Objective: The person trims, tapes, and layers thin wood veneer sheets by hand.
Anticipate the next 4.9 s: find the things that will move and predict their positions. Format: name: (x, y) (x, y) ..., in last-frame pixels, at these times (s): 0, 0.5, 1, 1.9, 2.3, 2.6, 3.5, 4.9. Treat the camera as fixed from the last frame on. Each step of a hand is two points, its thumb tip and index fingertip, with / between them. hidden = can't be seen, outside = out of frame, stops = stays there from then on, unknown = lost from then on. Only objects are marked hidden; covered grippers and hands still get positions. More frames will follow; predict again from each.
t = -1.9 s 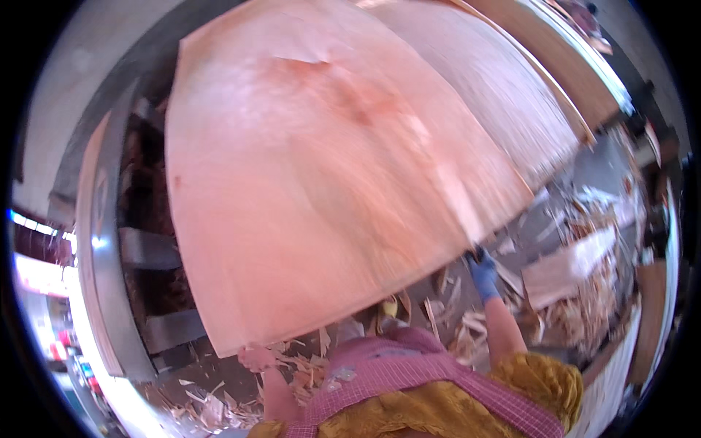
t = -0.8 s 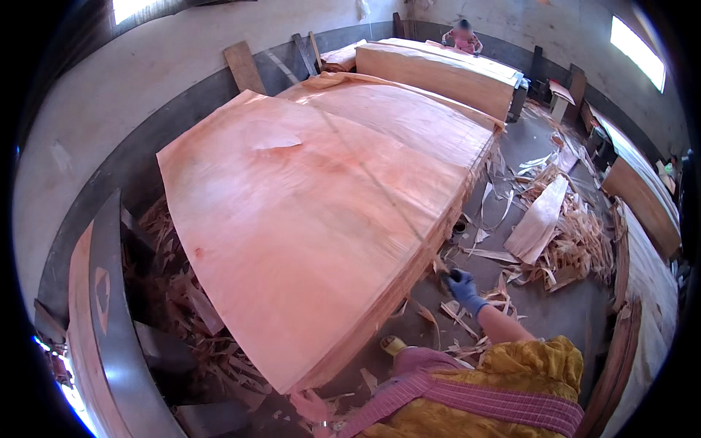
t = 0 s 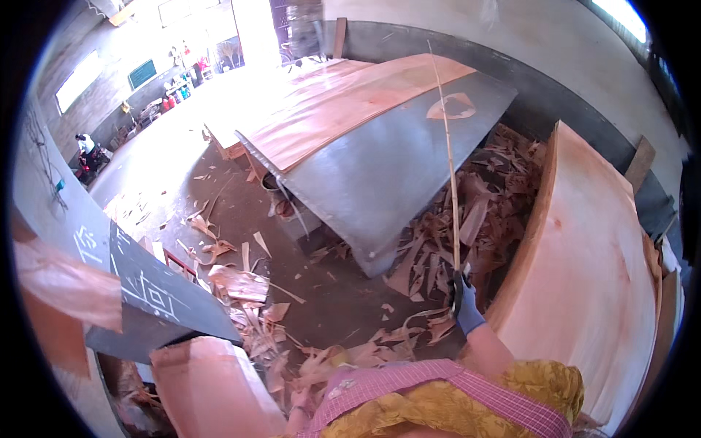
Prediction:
long thin bamboo stick: (450, 162) (369, 152) (291, 152) hidden hidden hidden hidden (361, 204)
large veneer sheet with knots: (345, 109) (345, 109) (345, 109) (345, 132) (334, 118) (328, 114) (331, 129) (369, 129)
small utility knife: (466, 272) (358, 209) (282, 177) (269, 114) (253, 114) (262, 125) (311, 184) hidden
left hand: (305, 383)/(301, 381) (248, 263)/(249, 262) (249, 174)/(255, 181) (250, 147)/(253, 146) (253, 143)/(252, 145) (250, 130)/(250, 132) (223, 148)/(232, 151) (278, 154)/(277, 157)
right hand: (459, 273)/(454, 282) (350, 204)/(344, 214) (278, 174)/(288, 175) (261, 116)/(270, 114) (248, 115)/(258, 115) (252, 123)/(251, 135) (300, 185)/(309, 185) (342, 220)/(347, 232)

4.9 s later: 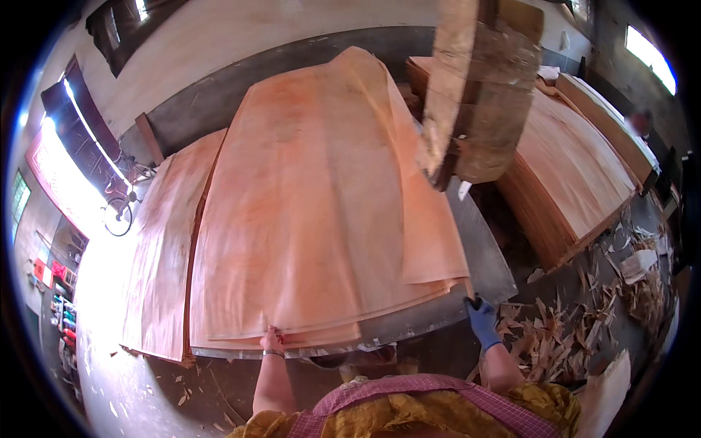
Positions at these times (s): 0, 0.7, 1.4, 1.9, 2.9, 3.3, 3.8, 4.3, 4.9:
long thin bamboo stick: (463, 274) (414, 268) hidden hidden hidden (329, 201) stops
large veneer sheet with knots: (318, 203) (345, 215) (364, 197) stops
small utility knife: hidden (437, 337) (484, 379) (506, 367) (539, 345) (569, 209) (541, 159) (473, 140) (398, 128)
short veneer strip: hidden hidden (523, 355) (501, 353) (537, 331) (557, 229) (528, 160) (454, 149) (419, 142)
left hand: (269, 324)/(274, 328) (241, 323)/(248, 327) (437, 288)/(434, 273) (484, 257)/(479, 240) (490, 268)/(482, 250) (498, 264)/(490, 248) (510, 149)/(508, 149) (439, 172)/(438, 176) (425, 170)/(429, 177)
right hand: (467, 301)/(473, 303) (433, 338)/(436, 338) (481, 383)/(483, 384) (483, 387)/(481, 387) (535, 351)/(532, 351) (566, 220)/(562, 218) (549, 165)/(538, 161) (459, 137)/(456, 136) (403, 128)/(398, 127)

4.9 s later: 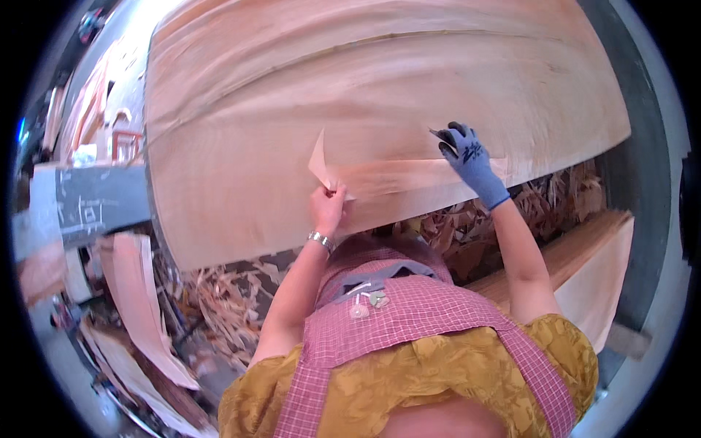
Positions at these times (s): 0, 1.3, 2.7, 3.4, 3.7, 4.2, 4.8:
small utility knife: (440, 135) (381, 155) (393, 176) (388, 102) (171, 149) (54, 226) (192, 269)
short veneer strip: (394, 175) (387, 177) (370, 207) hidden hidden hidden hidden
long white tape strip: hidden hidden hidden hidden (42, 198) (102, 264) (204, 309)
left hand: (344, 185)/(337, 191) (374, 178)/(331, 163) (336, 221)/(288, 221) (36, 222)/(40, 218) (45, 198)/(48, 195) (166, 243)/(172, 226) (110, 270)/(137, 237)
right hand: (441, 146)/(444, 135) (399, 155)/(386, 153) (404, 180)/(397, 170) (381, 118)/(383, 118) (164, 170)/(174, 163) (58, 243)/(62, 239) (171, 282)/(157, 243)

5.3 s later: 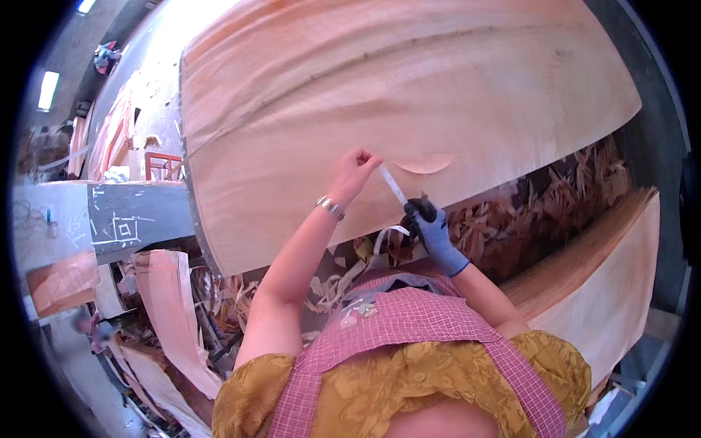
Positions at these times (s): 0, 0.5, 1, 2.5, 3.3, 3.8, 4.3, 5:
small utility knife: (424, 203) (428, 194) (466, 173) (559, 132) (532, 114) (529, 109) (559, 145) (588, 145)
long white tape strip: (396, 192) (410, 187) (455, 170) (537, 121) (525, 131) (517, 136) (532, 136) (569, 131)
left hand: (380, 159)/(374, 160) (396, 185)/(398, 164) (441, 184)/(450, 163) (432, 112)/(421, 93) unknown
right hand: (408, 209)/(406, 204) (418, 200)/(414, 200) (456, 179)/(452, 182) (555, 126)/(540, 123) (532, 116)/(532, 107) (528, 114)/(533, 110) (547, 142)/(544, 143) (576, 139)/(568, 139)

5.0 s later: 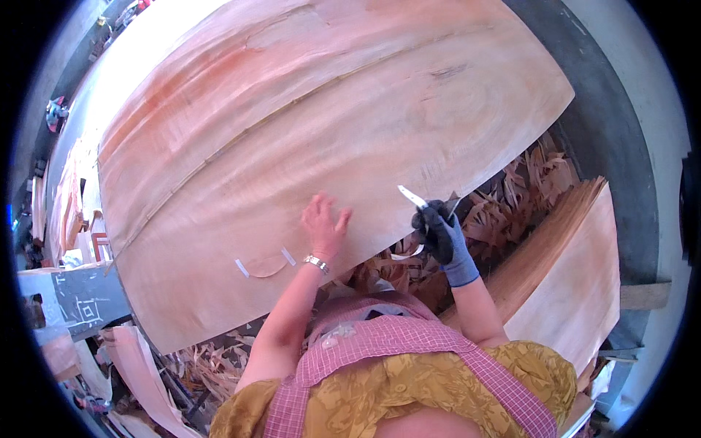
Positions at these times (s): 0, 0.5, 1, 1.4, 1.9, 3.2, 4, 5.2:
small utility knife: (450, 211) (421, 208) (442, 189) (483, 253) (414, 264) (550, 243) (624, 232) (451, 28)
long white tape strip: (416, 203) (374, 190) (401, 177) (450, 235) (417, 260) (419, 152) stops
long forked veneer offcut: hidden hidden hidden hidden (467, 245) (503, 237) (565, 186) (329, 126)
left hand: (348, 211)/(334, 197) (365, 178)/(370, 177) (395, 183)/(402, 179) (430, 209)/(465, 179) (465, 164)/(472, 146) (447, 178)/(452, 151) (532, 141)/(541, 152) (203, 236)/(207, 231)
right hand: (428, 210)/(420, 210) (401, 216)/(393, 205) (407, 194)/(421, 154) (442, 249)/(447, 230) (421, 261)/(424, 259) (540, 245)/(536, 242) (617, 239)/(622, 229) (448, 33)/(445, 21)

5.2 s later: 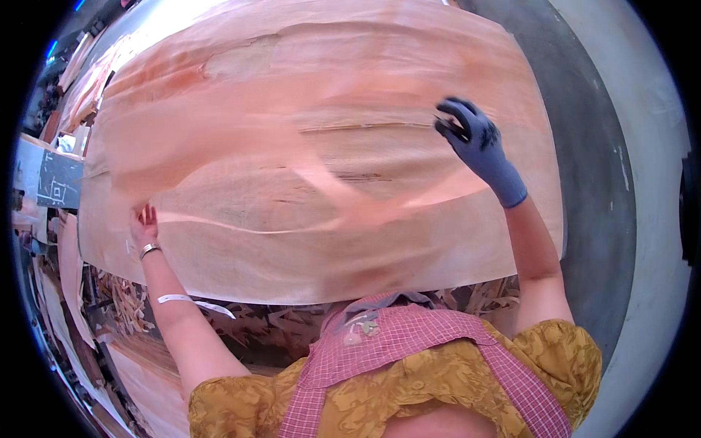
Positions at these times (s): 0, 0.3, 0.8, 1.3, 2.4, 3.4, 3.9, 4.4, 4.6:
small utility knife: (446, 120) (436, 178) (389, 191) (356, 148) (296, 174) (383, 169) (308, 171) (394, 175) (365, 145)
long forked veneer offcut: (285, 164) (264, 204) (261, 198) (250, 161) (246, 179) (247, 181) (245, 183) (251, 178) (248, 178)
left hand: (131, 207)/(136, 204) (113, 226)/(120, 225) (307, 229)/(309, 210) (246, 148)/(249, 141) (285, 179)/(270, 167) (300, 176)/(267, 167) (302, 177)/(268, 170) (300, 177)/(263, 167) (300, 178)/(262, 167)
right hand: (438, 125)/(444, 108) (426, 180)/(430, 162) (396, 195)/(393, 183) (365, 144)/(350, 129) (305, 184)/(310, 173) (384, 170)/(384, 165) (325, 168)/(323, 163) (393, 180)/(396, 171) (372, 155)/(372, 145)

